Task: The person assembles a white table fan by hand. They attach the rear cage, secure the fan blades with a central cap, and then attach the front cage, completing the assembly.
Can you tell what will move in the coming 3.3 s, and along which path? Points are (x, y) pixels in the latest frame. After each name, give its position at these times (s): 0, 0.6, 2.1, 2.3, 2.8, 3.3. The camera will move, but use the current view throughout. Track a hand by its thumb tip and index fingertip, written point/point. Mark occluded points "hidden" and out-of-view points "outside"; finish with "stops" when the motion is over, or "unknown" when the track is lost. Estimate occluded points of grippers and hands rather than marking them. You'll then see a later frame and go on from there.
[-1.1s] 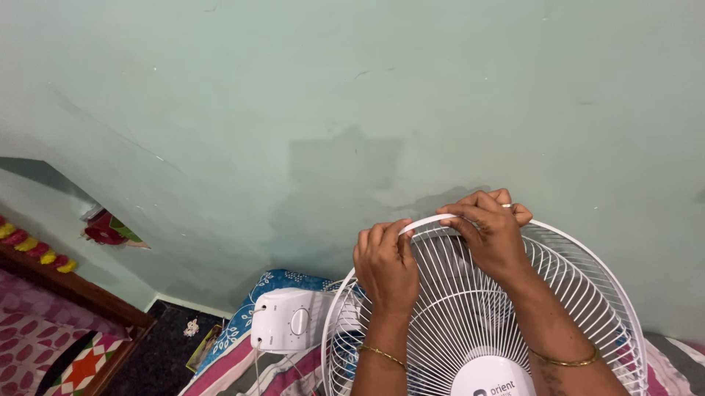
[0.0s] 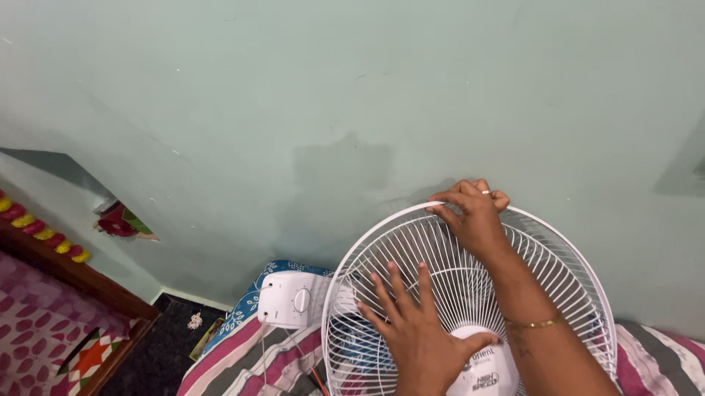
white fan body with rear cage: (342, 304) (342, 304) (346, 306) (348, 303) (356, 292) (352, 298)
left hand: (493, 339)/(416, 264) (408, 300)/(366, 280) (380, 305)/(326, 307) (381, 301)/(329, 306) (348, 337)/(338, 325) outside/(352, 371)
right hand: (429, 210)/(432, 201) (552, 313)/(585, 294) (541, 283)/(603, 278) (414, 384)/(468, 330) outside/(422, 347) (462, 390)/(467, 362)

